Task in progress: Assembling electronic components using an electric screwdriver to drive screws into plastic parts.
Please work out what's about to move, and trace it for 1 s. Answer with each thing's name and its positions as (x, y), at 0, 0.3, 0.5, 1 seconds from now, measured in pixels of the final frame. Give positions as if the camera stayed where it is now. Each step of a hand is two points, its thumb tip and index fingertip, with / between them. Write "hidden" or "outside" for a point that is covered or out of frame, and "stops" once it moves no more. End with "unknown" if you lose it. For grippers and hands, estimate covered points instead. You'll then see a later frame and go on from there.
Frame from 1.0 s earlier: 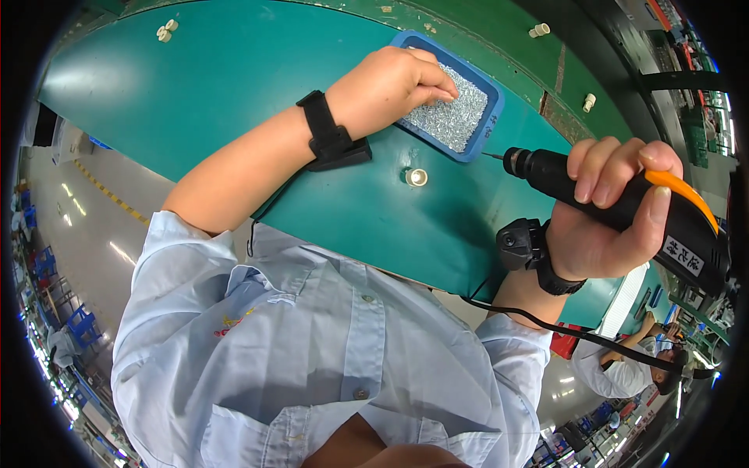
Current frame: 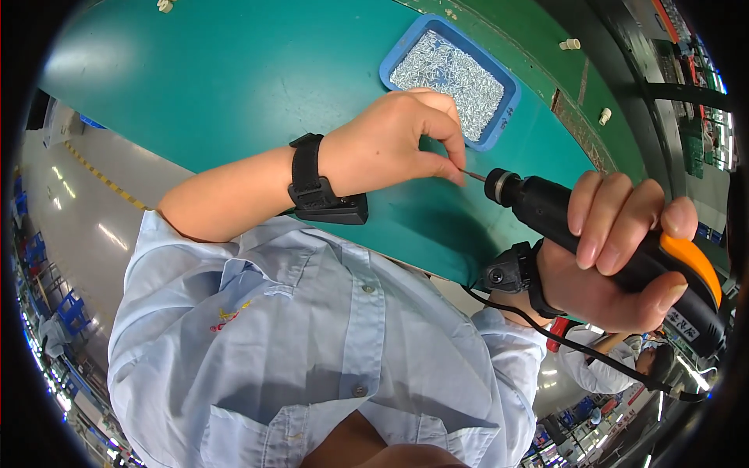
black and orange electric screwdriver: (614, 248) (600, 260) (595, 234) (566, 211)
small silver screw: (463, 171) (452, 179) (448, 170) hidden
left hand: (455, 183)/(451, 169) (453, 188)/(460, 169) (438, 180)/(446, 156) (430, 183)/(434, 167)
right hand: (674, 318)/(673, 231) (656, 325)/(651, 230) (644, 284)/(629, 192) (590, 219)/(564, 150)

